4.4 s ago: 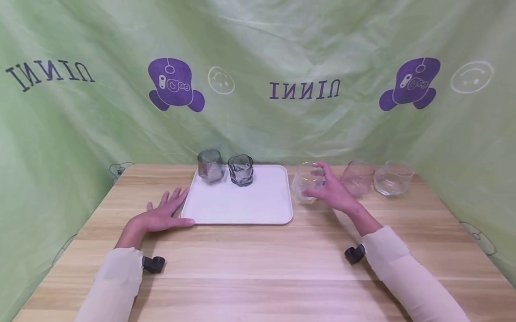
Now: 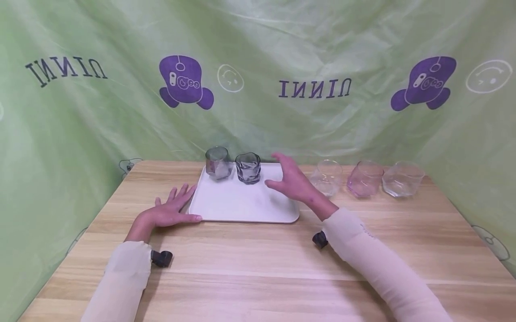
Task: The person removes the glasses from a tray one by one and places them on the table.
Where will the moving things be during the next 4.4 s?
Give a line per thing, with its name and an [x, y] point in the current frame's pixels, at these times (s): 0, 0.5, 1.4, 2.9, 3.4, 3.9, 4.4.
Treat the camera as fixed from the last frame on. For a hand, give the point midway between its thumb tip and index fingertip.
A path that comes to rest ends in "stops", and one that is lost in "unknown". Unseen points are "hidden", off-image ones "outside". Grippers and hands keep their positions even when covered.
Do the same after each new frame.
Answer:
right hand: [268, 168] [258, 168] [249, 165] [246, 165] [247, 167] [250, 167] [257, 167]

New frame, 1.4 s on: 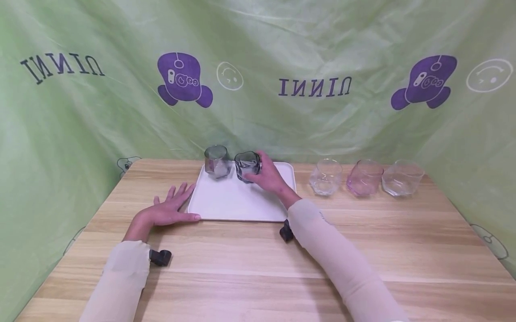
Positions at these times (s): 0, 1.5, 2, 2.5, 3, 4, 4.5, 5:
dark twisted-texture glass: [248, 167] [247, 167] [247, 168] [249, 168] [257, 170] [285, 183] [317, 193] [351, 198]
right hand: [248, 163] [246, 164] [246, 166] [249, 166] [256, 166] [284, 181] [315, 193] [350, 197]

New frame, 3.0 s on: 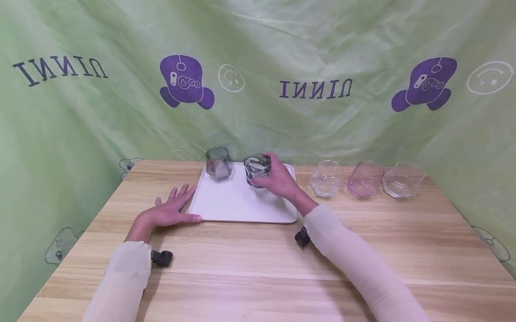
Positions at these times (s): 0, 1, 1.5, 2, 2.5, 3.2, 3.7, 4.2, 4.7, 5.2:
dark twisted-texture glass: [258, 171] [286, 184] [318, 195] [352, 199] [381, 202] [398, 205] [406, 207] stops
right hand: [257, 167] [285, 183] [316, 194] [350, 198] [384, 199] [401, 199] [410, 199] stops

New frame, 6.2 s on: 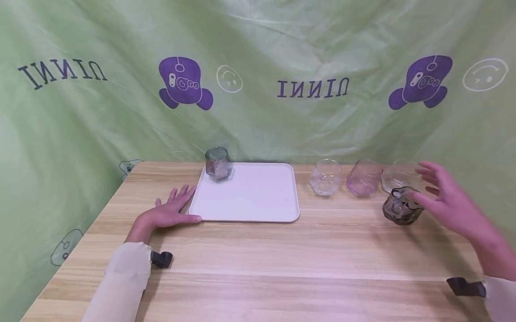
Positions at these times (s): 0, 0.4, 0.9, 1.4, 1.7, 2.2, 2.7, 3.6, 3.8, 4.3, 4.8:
right hand: [416, 177] [383, 178] [341, 184] [306, 186] [285, 184] [261, 174] [248, 168] [233, 162] [230, 161] [226, 158] [219, 160]

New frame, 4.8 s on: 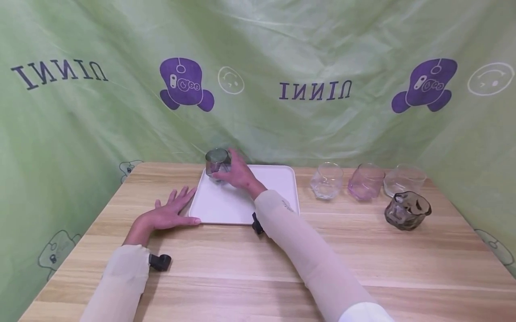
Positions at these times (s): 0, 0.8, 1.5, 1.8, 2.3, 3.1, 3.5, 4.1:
smoky gray faceted glass: [218, 165] [218, 166] [219, 166] [220, 166] [224, 165] [238, 170] [254, 175] [285, 186]
right hand: [219, 162] [218, 162] [218, 163] [220, 164] [220, 164] [238, 169] [253, 174] [283, 186]

